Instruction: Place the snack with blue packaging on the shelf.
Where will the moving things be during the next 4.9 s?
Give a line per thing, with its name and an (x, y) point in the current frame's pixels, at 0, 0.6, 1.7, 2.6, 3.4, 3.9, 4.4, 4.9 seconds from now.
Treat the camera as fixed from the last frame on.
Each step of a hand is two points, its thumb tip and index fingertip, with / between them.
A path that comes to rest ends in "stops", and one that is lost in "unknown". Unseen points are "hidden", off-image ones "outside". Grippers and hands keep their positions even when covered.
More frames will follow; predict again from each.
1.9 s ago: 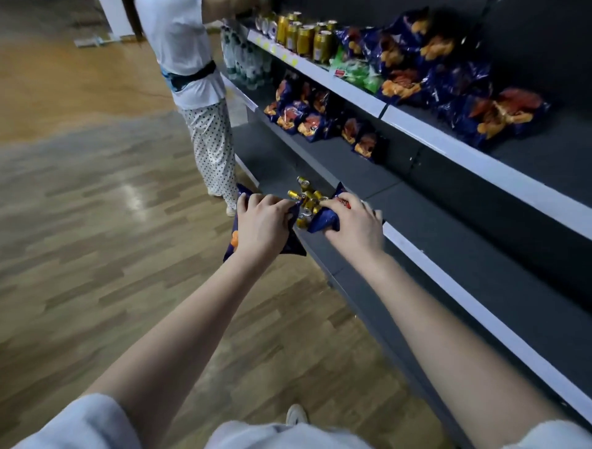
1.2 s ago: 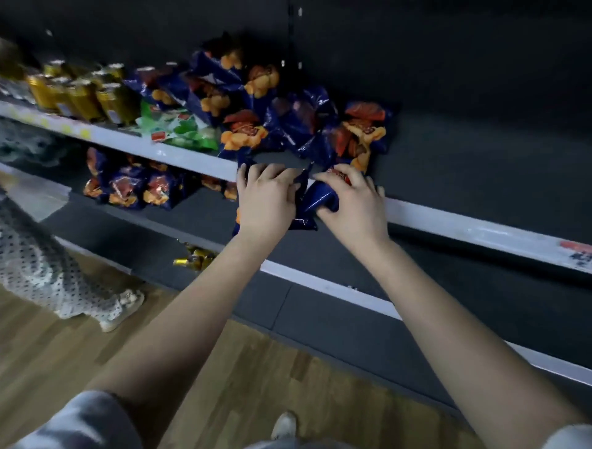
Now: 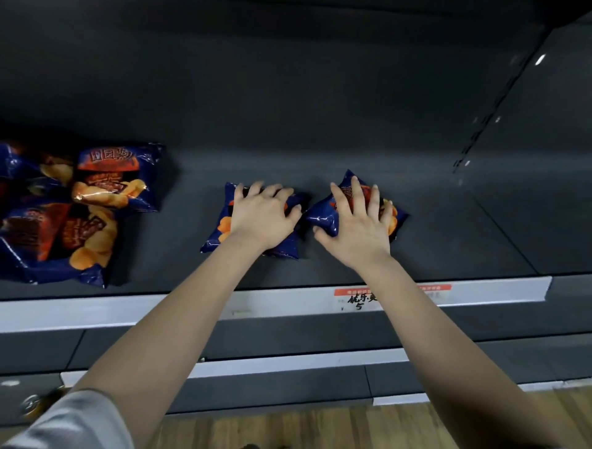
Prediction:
blue chip bag: (356, 210) (357, 216) (507, 208) (458, 167) (458, 166) (457, 167) (465, 168) (458, 168)
left hand: (298, 203)/(291, 185) (304, 193)/(298, 176) (506, 211)/(503, 140) (441, 171)/(436, 127) (453, 190)/(437, 161) (416, 188)/(394, 170) (418, 175)/(394, 158) (310, 170)/(284, 152)
right hand: (316, 228)/(335, 182) (333, 192)/(357, 156) (515, 210)/(551, 162) (449, 197)/(465, 153) (447, 196)/(453, 158) (429, 193)/(447, 159) (438, 181)/(453, 147) (327, 174)/(329, 135)

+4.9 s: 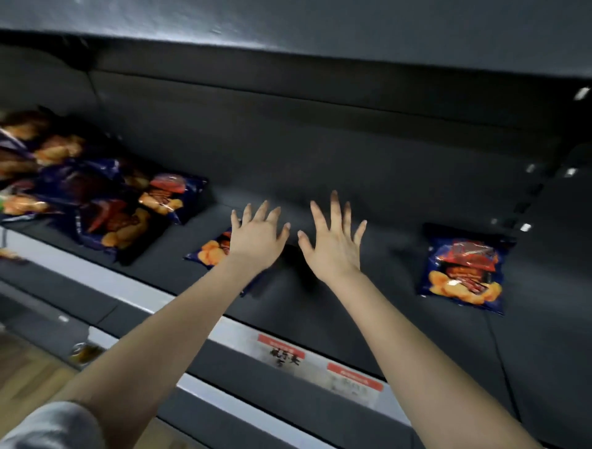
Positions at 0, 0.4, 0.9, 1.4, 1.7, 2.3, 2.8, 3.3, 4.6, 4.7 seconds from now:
blue chip bag: (229, 256) (235, 257) (238, 258) (238, 259) (248, 257) (366, 271) (462, 311) (463, 299) (457, 293) (457, 293)
left hand: (288, 224)/(278, 204) (227, 238)/(233, 223) (221, 236)/(230, 223) (223, 235)/(227, 222) (246, 226)/(242, 225) (352, 255)/(353, 245) (432, 293)/(435, 266) (407, 298)/(407, 276) (402, 297)/(401, 278) (402, 297)/(402, 278)
right hand: (301, 231)/(315, 199) (233, 241)/(240, 223) (238, 242)/(244, 222) (236, 247)/(248, 215) (250, 245)/(265, 203) (331, 280)/(376, 238) (438, 326)/(470, 293) (443, 308)/(471, 276) (426, 293)/(468, 263) (428, 290)/(468, 262)

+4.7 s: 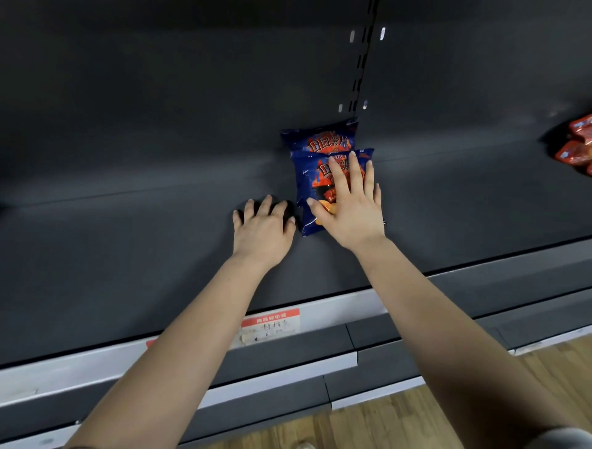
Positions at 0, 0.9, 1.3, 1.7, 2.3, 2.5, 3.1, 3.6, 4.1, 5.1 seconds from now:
blue chip bag: (335, 190) (321, 194) stops
blue chip bag: outside outside outside outside outside outside outside outside (206, 203) (358, 225)
left hand: (291, 216)/(285, 198) (192, 224)/(187, 209) outside outside outside outside outside outside (143, 260)/(150, 230) (299, 241)/(297, 222)
right hand: (310, 198)/(333, 157) (197, 196)/(203, 154) outside outside outside outside outside outside (179, 223)/(213, 168) (325, 232)/(353, 187)

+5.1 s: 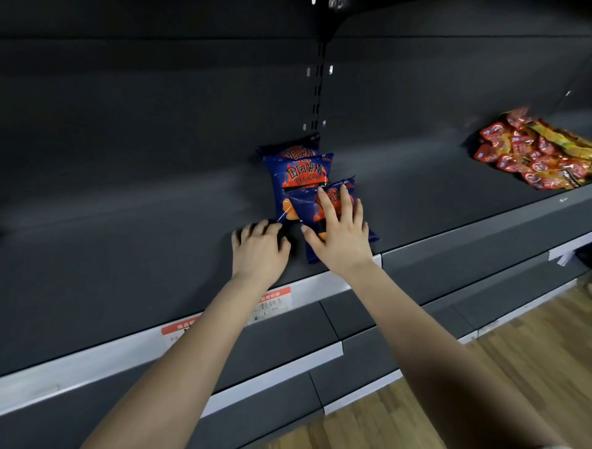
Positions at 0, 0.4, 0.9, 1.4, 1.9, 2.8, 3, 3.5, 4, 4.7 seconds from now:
blue chip bag: (330, 218) (330, 217) (329, 215) (324, 212) (325, 214) (310, 227) stops
left hand: (283, 236)/(279, 222) (281, 239)/(266, 222) (283, 237)/(271, 216) (286, 238)/(287, 221) (285, 239)/(282, 223) (282, 245)/(272, 222) (245, 248)/(235, 225) (10, 367)/outside outside outside
right hand: (304, 225)/(322, 187) (298, 232)/(316, 188) (300, 232)/(317, 188) (305, 226)/(321, 186) (302, 224)/(321, 186) (261, 216)/(261, 194) (220, 218)/(218, 198) outside outside outside

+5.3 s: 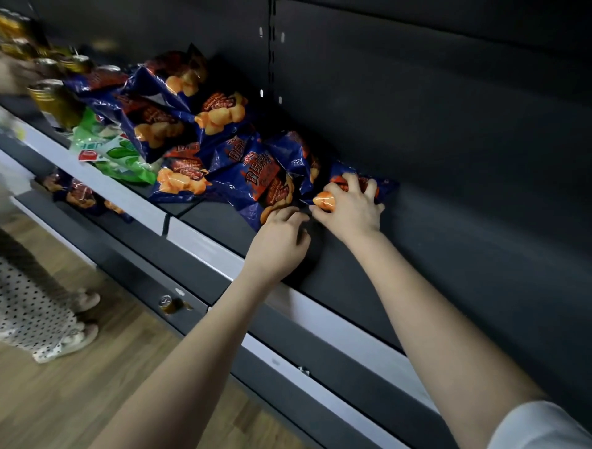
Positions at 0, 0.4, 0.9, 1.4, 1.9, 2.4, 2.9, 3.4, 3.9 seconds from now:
blue chip bag: (352, 193) (368, 219) (453, 285) outside outside outside outside outside outside
left hand: (303, 229)/(307, 215) (301, 234)/(306, 234) (353, 261)/(362, 255) (481, 292)/(489, 285) outside (566, 333)/(562, 320) (556, 329)/(559, 316) (550, 328)/(553, 314) (553, 330)/(555, 314)
right hand: (311, 208)/(325, 191) (320, 239)/(340, 217) (420, 299)/(426, 282) (562, 355)/outside outside outside outside outside outside

